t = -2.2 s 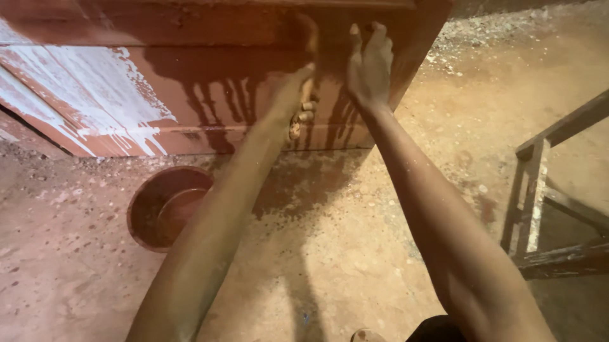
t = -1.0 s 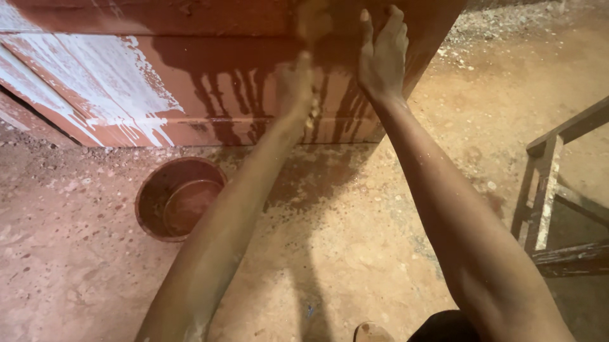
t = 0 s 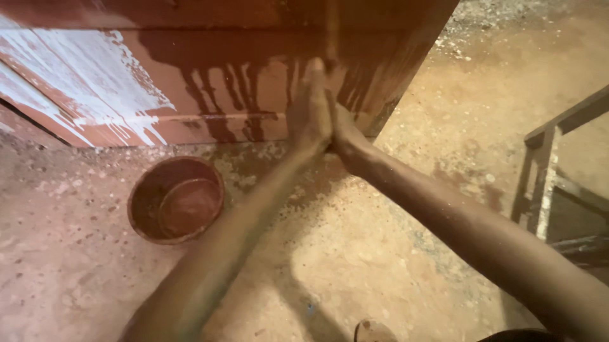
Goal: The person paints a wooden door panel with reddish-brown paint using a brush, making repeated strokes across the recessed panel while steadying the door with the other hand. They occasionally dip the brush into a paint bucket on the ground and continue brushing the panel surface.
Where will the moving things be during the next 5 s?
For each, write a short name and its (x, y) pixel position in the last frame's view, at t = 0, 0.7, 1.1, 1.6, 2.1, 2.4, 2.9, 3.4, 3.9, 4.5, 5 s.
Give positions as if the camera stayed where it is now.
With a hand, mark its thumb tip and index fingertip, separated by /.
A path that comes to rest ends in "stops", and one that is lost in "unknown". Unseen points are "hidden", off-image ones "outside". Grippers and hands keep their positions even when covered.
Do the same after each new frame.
wooden-handled paint brush: (330, 65) (357, 54) (273, 60) (378, 61) (275, 52) (398, 50) (321, 50) (378, 57) (316, 48) (399, 58) (282, 49)
left hand: (315, 59)/(328, 92) (253, 35)/(246, 13) (222, 33)/(215, 12) (250, 27)/(240, 4) (233, 25)/outside (267, 39)/(245, 7) (250, 27)/outside (266, 36)/(245, 2) (249, 41)/(226, 10) (254, 31)/outside (241, 38)/(208, 6)
right hand: (324, 89)/(307, 99) (346, 56)/(326, 66) (279, 69)/(262, 80) (357, 59)/(344, 79) (267, 65)/(259, 79) (392, 47)/(374, 49) (316, 52)/(297, 59) (367, 52)/(342, 64) (298, 44)/(289, 62) (398, 41)/(368, 65) (276, 41)/(258, 68)

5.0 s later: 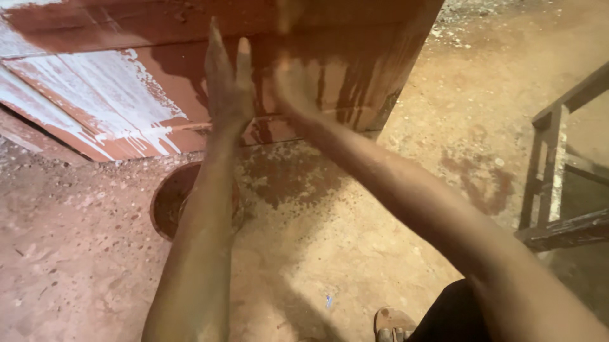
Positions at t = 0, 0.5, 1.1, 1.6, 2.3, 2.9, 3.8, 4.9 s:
wooden-handled paint brush: (284, 52) (378, 60) (259, 63) (355, 55) (260, 61) (379, 41) (355, 51) (326, 45)
left hand: (244, 45)/(212, 18) (251, 47)/(225, 20) (195, 42)/(170, 16) (192, 51)/(179, 31) (210, 31)/(198, 2) (235, 37)/(219, 11) (242, 37)/(224, 15) (275, 34)/(246, 16)
right hand: (277, 46)/(262, 72) (377, 54)/(347, 72) (252, 59)/(245, 80) (350, 51)/(327, 73) (265, 53)/(249, 81) (379, 39)/(351, 54) (352, 48)/(324, 63) (320, 48)/(303, 63)

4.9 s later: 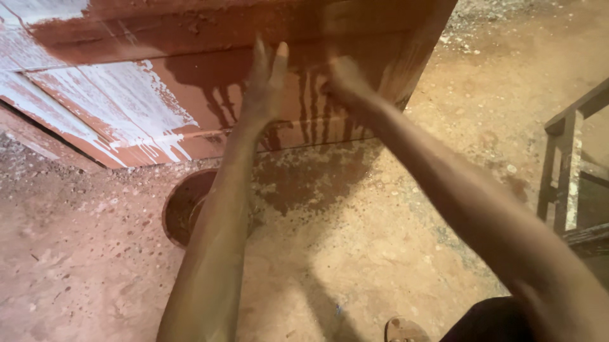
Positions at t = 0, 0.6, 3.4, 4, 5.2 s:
wooden-handled paint brush: (335, 53) (271, 56) (309, 64) (322, 63) (321, 70)
left hand: (285, 44)/(256, 27) (282, 53)/(293, 68) (311, 46)/(312, 63) (324, 50)/(321, 64) (324, 59)/(325, 85)
right hand: (329, 57)/(312, 72) (315, 43)/(314, 42) unknown

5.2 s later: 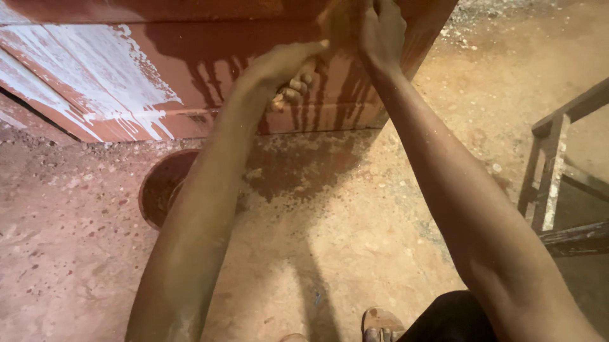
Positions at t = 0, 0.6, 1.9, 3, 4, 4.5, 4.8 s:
wooden-handled paint brush: (316, 52) (245, 37) (294, 41) (307, 50) (199, 186) (199, 187) (213, 186)
left hand: (319, 40)/(319, 69) (252, 17)/(277, 40) (298, 35)/(302, 67) (314, 48)/(302, 63) (193, 169)/(185, 172) (190, 178)/(186, 178) (197, 175)/(195, 175)
right hand: outside outside outside/(350, 17) (325, 2)/outside (220, 192)/(200, 170) (221, 189)/(202, 171) (225, 190)/(198, 169)

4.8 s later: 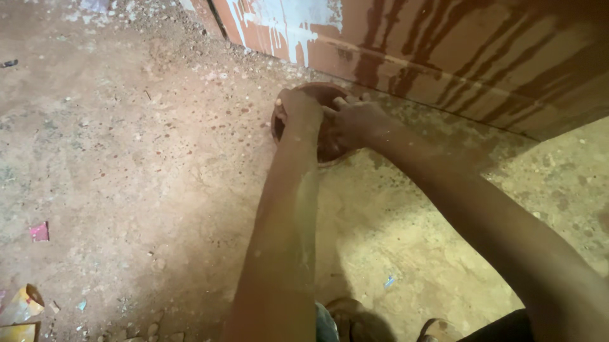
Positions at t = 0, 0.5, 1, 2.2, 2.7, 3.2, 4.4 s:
wooden-handled paint brush: (322, 128) (301, 114) (294, 102) outside outside (568, 6) outside
left hand: (312, 111)/(309, 111) (303, 121)/(287, 110) (291, 115)/(279, 106) outside outside outside/(566, 17) outside
right hand: (335, 137)/(319, 106) (348, 123)/(338, 89) (377, 108)/(380, 67) (588, 9)/outside outside outside outside

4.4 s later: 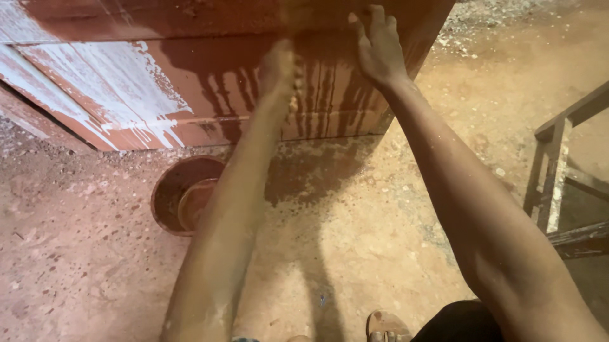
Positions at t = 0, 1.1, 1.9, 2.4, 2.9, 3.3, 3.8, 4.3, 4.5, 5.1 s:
wooden-handled paint brush: (289, 48) (317, 48) (205, 45) (351, 54) (184, 54) (305, 44) (314, 49) (194, 54) (294, 48) (230, 63)
left hand: (282, 38)/(296, 55) (313, 42)/(320, 66) (190, 32)/(215, 53) (350, 51)/(353, 79) (191, 49)/(216, 61) (302, 38)/(318, 73) (313, 49)/(320, 64) (198, 49)/(218, 65) (291, 40)/(299, 72) (235, 54)/(242, 72)
right hand: (350, 11)/outside (369, 6)/outside (365, 10)/(372, 10) (382, 1)/(387, 5) (373, 3)/(376, 9) (382, 8)/(388, 11) (393, 5)/(400, 7) (363, 12)/(372, 11) (367, 7)/(377, 5) (369, 7)/(377, 7)

